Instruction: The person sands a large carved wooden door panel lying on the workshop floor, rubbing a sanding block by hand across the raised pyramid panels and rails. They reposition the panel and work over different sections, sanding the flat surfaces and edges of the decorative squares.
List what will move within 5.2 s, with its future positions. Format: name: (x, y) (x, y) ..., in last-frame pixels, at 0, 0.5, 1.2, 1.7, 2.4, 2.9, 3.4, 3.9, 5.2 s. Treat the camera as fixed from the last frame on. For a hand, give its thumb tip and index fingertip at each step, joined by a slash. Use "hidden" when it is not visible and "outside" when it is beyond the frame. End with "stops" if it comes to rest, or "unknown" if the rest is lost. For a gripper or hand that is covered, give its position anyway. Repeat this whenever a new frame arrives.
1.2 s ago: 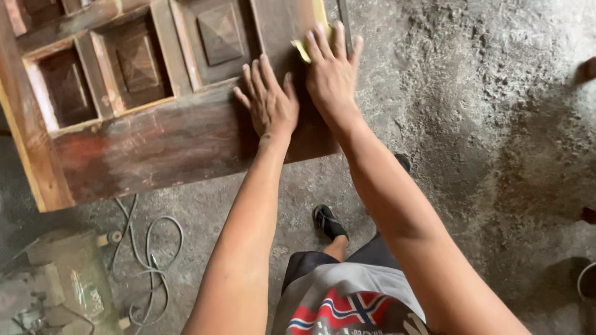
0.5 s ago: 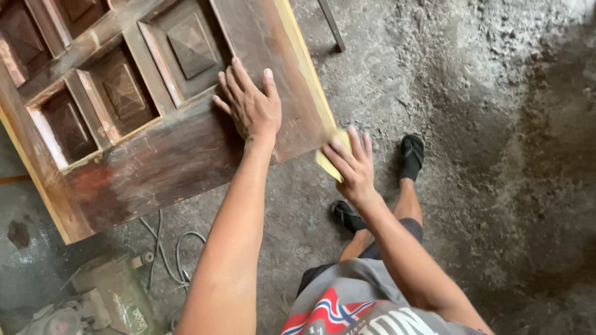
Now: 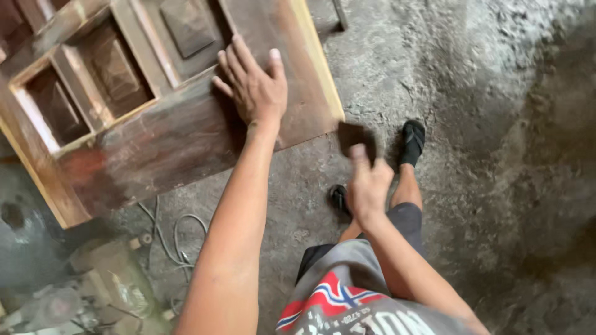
folded yellow and dark sandpaper: (357, 140) (327, 59) (373, 136) (343, 124) (299, 18) outside outside (322, 75) outside
left hand: (273, 51)/(232, 34) (278, 53)/(232, 36) (274, 49)/(230, 32) (278, 51)/(236, 36) (251, 5)/(199, 7) (250, 2)/(204, 2) (248, 3)/(201, 1) (247, 5)/(201, 5) (247, 13)/(203, 11)
right hand: (359, 138)/(351, 145) (327, 77)/(323, 71) (362, 144)/(359, 146) (335, 112)/(333, 90) (307, 39)/(305, 10) (295, 0)/outside outside (315, 58)/(309, 37) outside

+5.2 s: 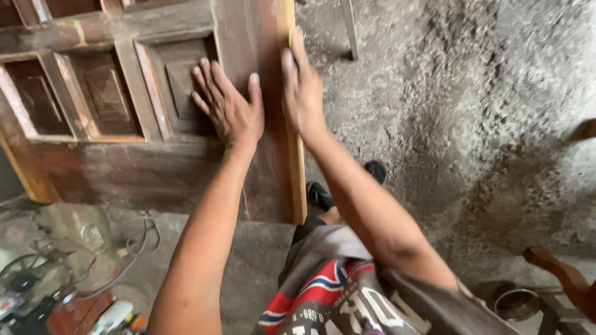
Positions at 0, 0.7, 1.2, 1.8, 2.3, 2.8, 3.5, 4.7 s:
folded yellow and dark sandpaper: (292, 51) (313, 84) outside outside outside outside (246, 99) (150, 70)
left hand: (253, 77)/(210, 62) (266, 73)/(220, 58) (270, 75)/(225, 60) (267, 72)/(225, 55) (307, 241)/(290, 255) (279, 182)/(255, 193) (223, 141)/(210, 166) (225, 136)/(210, 162)
right hand: (290, 77)/(294, 58) (304, 57)/(304, 45) outside outside outside outside (255, 106)/(240, 106) (155, 72)/(156, 83)

